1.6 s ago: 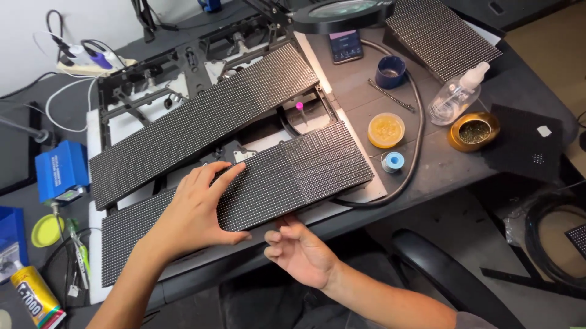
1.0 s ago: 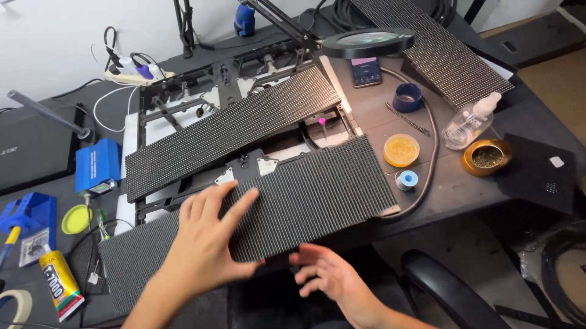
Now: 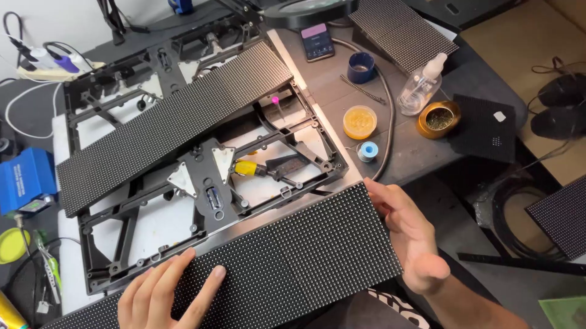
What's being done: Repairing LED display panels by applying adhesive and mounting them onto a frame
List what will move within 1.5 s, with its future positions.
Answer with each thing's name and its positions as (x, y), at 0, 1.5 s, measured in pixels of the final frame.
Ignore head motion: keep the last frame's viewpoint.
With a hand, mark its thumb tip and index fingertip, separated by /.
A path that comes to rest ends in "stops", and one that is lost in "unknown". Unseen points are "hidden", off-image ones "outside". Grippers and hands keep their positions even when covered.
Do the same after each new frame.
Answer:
long black LED panel with a lighter end section: (233, 279) (236, 220)
left hand: (200, 268)/(217, 260) (210, 286)/(212, 210)
right hand: (449, 270)/(370, 183) (404, 237)/(354, 191)

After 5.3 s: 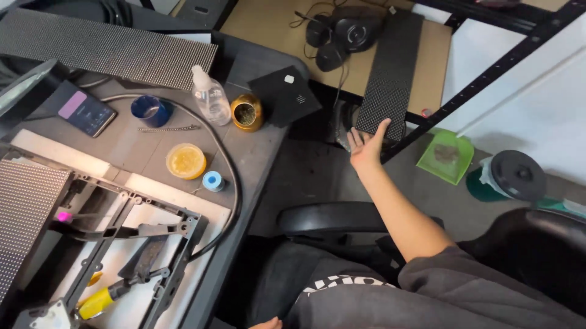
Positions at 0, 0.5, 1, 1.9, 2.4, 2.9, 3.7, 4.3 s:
long black LED panel with a white corner sticker: (391, 75) (399, 79) (396, 59) (253, 79) (207, 115) hidden hidden hidden
right hand: (388, 118)/(369, 132) (394, 116)/(389, 112) (402, 106)/(396, 98) (346, 145)/(331, 133) (319, 185)/(301, 176) outside outside outside

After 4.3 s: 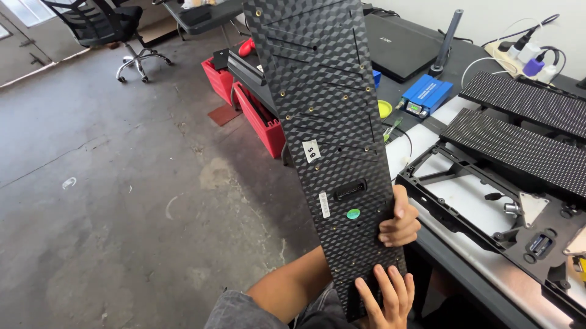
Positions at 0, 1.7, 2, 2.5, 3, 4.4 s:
long black LED panel with a white corner sticker: (330, 151) (579, 317) outside outside (579, 257) (585, 259)
left hand: (393, 208)/(400, 216) (423, 235)/(421, 162) (445, 208)/(440, 156) (454, 208)/(452, 160) (449, 205)/(447, 159) (441, 202)/(439, 164)
right hand: (360, 316)/(358, 280) outside outside outside outside outside

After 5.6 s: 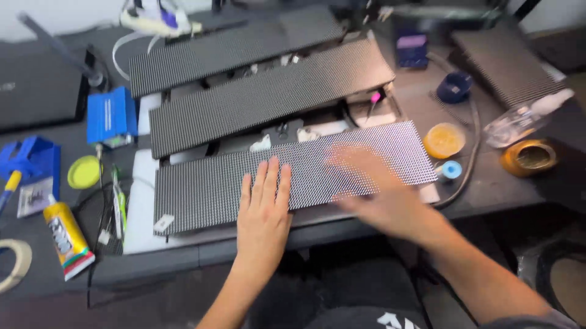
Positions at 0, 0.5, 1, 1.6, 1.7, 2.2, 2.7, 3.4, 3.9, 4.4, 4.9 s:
black ring magnifier lamp: (440, 14) (432, 31) (266, 139) (133, 172) (127, 168) (143, 138) (146, 131) stops
left hand: (286, 205)/(287, 167) (292, 219)/(281, 173) (246, 234)/(204, 183) (76, 233)/(54, 192) (64, 230)/(51, 189) (89, 199)/(74, 163) (162, 270)/(156, 255) (126, 300)/(143, 311) (80, 242)/(78, 233) (79, 241)/(68, 236) (85, 243)/(82, 240)
right hand: (332, 198)/(333, 154) (478, 26)/(481, 15) (283, 188)/(286, 127) (105, 244)/(65, 215) (98, 234)/(58, 209) (122, 191)/(91, 169) (380, 270)/(361, 233) (404, 217)/(402, 216) (312, 265)/(296, 271) (293, 271)/(276, 272) (351, 216)/(349, 212)

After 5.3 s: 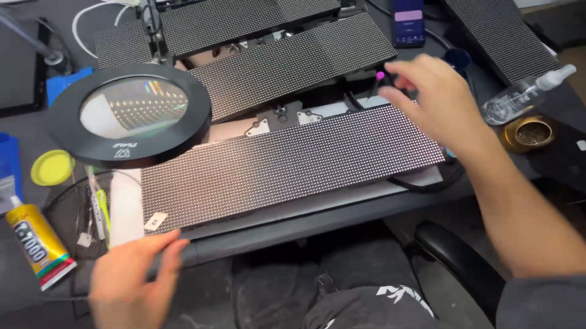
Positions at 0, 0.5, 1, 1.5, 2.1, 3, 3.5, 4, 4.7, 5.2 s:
small screwdriver with a pink cap: (376, 83) (396, 69) (243, 273) (182, 203) (210, 204) (209, 200) (200, 206) (197, 209) (191, 207) (193, 208)
left hand: (178, 242)/(174, 231) (200, 255)/(196, 241) (219, 254)/(222, 240) (179, 216)/(153, 193) (193, 211)/(186, 191) (199, 210)/(186, 182) (197, 215)/(180, 182) (192, 220)/(175, 192) (184, 231)/(158, 199) (179, 242)/(154, 214)
right hand: (384, 94)/(386, 71) (388, 76)/(388, 75) (263, 287)/(264, 248) (229, 234)/(228, 224) (227, 229)/(230, 224) (229, 234)/(232, 229) (224, 232)/(224, 210) (212, 223)/(210, 217) (207, 227)/(211, 223) (206, 235)/(206, 225)

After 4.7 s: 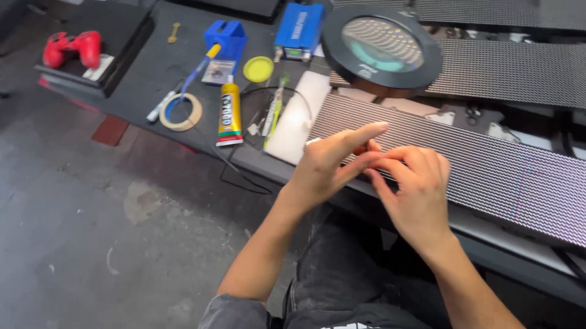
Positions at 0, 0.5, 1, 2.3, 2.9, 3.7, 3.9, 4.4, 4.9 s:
small screwdriver with a pink cap: (369, 149) (362, 155) (357, 159) hidden (318, 147) (328, 144) (323, 144) (310, 138) (303, 136)
small dark blue cup: hidden hidden hidden outside outside (564, 169) (494, 165) (431, 147) (432, 149)
left hand: (377, 160)/(384, 123) (366, 167)/(373, 133) (366, 174)/(368, 128) (261, 134)/(256, 126) (338, 145)/(304, 118) (334, 149)/(311, 116) (328, 148)/(308, 117) (315, 141)/(295, 111) (307, 139)/(289, 110)
right hand: (371, 172)/(377, 170) (365, 178)/(370, 170) (367, 182)/(370, 173) outside outside unknown

